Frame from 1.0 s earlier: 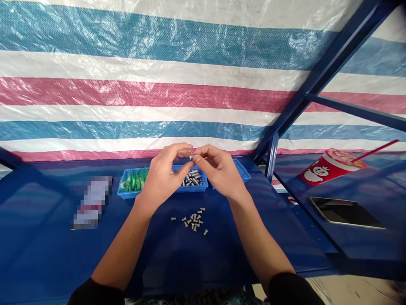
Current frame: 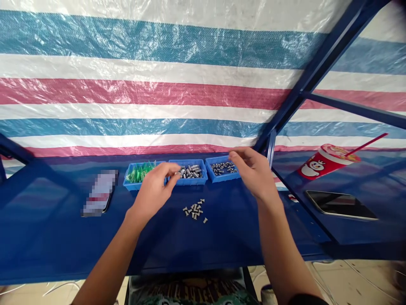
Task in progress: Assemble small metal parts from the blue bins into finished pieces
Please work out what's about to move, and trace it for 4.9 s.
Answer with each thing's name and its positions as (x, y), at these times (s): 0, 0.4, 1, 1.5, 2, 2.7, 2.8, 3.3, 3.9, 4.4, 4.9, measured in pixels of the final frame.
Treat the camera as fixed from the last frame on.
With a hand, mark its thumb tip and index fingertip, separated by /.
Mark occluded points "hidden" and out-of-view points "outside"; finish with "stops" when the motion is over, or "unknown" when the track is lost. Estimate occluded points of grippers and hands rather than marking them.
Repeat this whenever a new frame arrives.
small silver screw: (178, 173) (193, 143) (188, 146) (191, 145) (189, 147) (190, 148) (189, 146) (193, 196) hidden hidden hidden
left hand: (178, 175)/(180, 172) (192, 148)/(196, 129) (189, 145)/(189, 150) (191, 150)/(192, 147) (190, 150)/(190, 145) (191, 147)/(190, 147) (189, 147)/(189, 146) (186, 173)/(188, 175) (189, 194)/(195, 195) (193, 197)/(198, 201) (194, 194)/(198, 195)
right hand: (231, 153)/(227, 153) (194, 141)/(194, 152) (190, 148)/(187, 148) (192, 146)/(193, 148) (193, 141)/(193, 149) (193, 147)/(189, 146) (192, 145)/(190, 143) (209, 133)/(209, 136) (196, 140)/(196, 145) stops

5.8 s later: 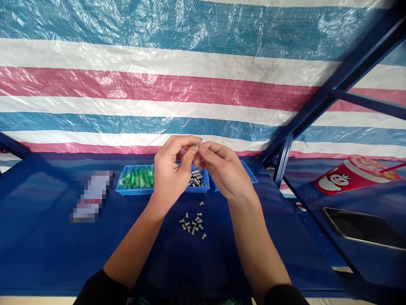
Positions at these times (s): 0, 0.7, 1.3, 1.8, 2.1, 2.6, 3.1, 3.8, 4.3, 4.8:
small silver screw: (197, 148) (198, 147) (199, 149) (200, 151) (209, 152) hidden hidden hidden hidden hidden
small silver screw: hidden hidden hidden hidden hidden hidden (195, 234) (192, 247) (193, 242) (189, 246)
left hand: (196, 147)/(202, 143) (196, 143)/(197, 150) (200, 151)/(199, 148) (199, 155)/(201, 149) (200, 160)/(203, 151) (188, 214)/(185, 218) (190, 233)/(194, 236) (190, 246)/(194, 243) (189, 240)/(193, 239) (187, 246)/(189, 241)
right hand: (197, 146)/(198, 158) (199, 149)/(201, 150) (202, 150)/(202, 154) (202, 147)/(201, 156) (212, 154)/(212, 155) (236, 178)/(237, 173) (199, 226)/(198, 241) (196, 247)/(191, 246) (194, 242)/(190, 250) (193, 245)/(191, 256)

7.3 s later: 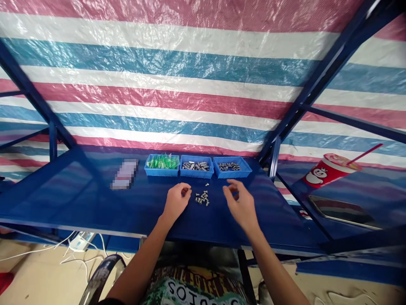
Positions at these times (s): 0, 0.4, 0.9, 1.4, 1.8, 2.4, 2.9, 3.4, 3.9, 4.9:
small silver screw: (190, 190) (215, 242) outside outside outside outside outside outside outside outside
left hand: (191, 190)/(193, 190) (210, 241)/(220, 238) outside/(215, 290) outside/(205, 299) outside outside outside outside outside outside
right hand: (224, 186)/(226, 181) (215, 247)/(209, 258) outside outside outside outside outside outside outside outside

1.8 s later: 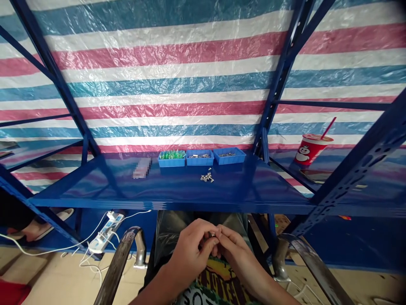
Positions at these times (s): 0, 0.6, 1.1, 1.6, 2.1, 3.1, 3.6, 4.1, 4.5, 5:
small silver screw: (213, 235) (205, 240) (207, 241) (206, 227) (209, 227) (211, 219) (214, 224) (220, 217) (217, 216) (216, 196)
left hand: (212, 237)/(220, 234) (203, 240)/(204, 240) (204, 240)/(205, 239) (206, 229)/(207, 225) (207, 224)/(211, 231) (211, 219)/(213, 219) (212, 216)/(214, 224) (215, 219)/(222, 218) (215, 212)/(215, 212) (212, 197)/(214, 188)
right hand: (214, 228)/(217, 245) (204, 240)/(202, 245) (206, 236)/(205, 249) (209, 226)/(209, 242) (211, 227)/(207, 235) (213, 222)/(206, 217) (215, 226)/(208, 226) (220, 214)/(216, 223) (217, 219)/(211, 216) (216, 194)/(215, 196)

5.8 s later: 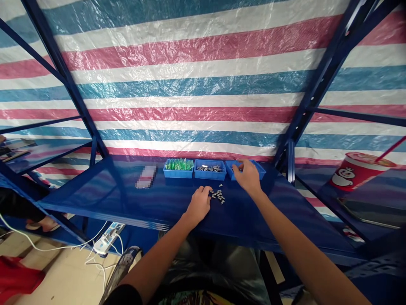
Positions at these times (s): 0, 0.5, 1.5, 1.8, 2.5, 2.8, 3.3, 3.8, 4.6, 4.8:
small silver screw: hidden (219, 158) (218, 125) (221, 126) (222, 128) (218, 127) (221, 128) (219, 130) hidden hidden
small silver screw: hidden hidden (204, 197) (204, 197) (204, 197) (204, 197) (204, 197) (204, 197) (214, 175) (217, 169)
left hand: (207, 196)/(213, 191) (215, 159)/(220, 148) (218, 124)/(217, 121) (219, 126)/(220, 118) (220, 129)/(221, 133) (217, 129)/(218, 128) (219, 128)/(220, 131) (219, 133)/(220, 130) (216, 169)/(219, 172) (213, 185)/(215, 184)
right hand: (233, 165)/(235, 162) (220, 156)/(218, 165) (218, 126)/(216, 123) (222, 124)/(222, 131) (223, 129)/(222, 128) (220, 127)/(219, 127) (223, 129)/(220, 128) (221, 128)/(219, 133) (246, 141)/(248, 137) (249, 134)/(250, 131)

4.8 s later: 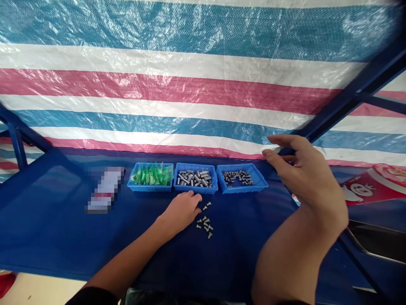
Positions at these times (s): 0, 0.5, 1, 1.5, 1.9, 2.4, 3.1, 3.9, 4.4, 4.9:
small silver screw: (204, 186) (219, 168) (229, 155) (222, 154) (221, 150) (222, 147) (229, 163) hidden hidden hidden
small silver screw: (205, 208) (205, 208) (205, 208) (205, 208) (205, 208) (205, 208) (205, 208) (213, 180) (222, 149) (205, 146)
left hand: (197, 208)/(200, 204) (221, 171)/(226, 166) (222, 155)/(229, 146) (219, 146)/(220, 153) (216, 153)/(218, 146) (214, 145)/(214, 147) (225, 163)/(234, 156) (205, 207)/(208, 208) (217, 149)/(228, 145) (203, 146)/(206, 142)
right hand: (264, 149)/(265, 139) (234, 152)/(228, 153) (231, 146)/(223, 155) (223, 153)/(219, 155) (226, 140)/(222, 153) (219, 150)/(216, 151) (227, 155)/(225, 164) (223, 200)/(224, 196) (222, 148)/(215, 161) (206, 146)/(204, 150)

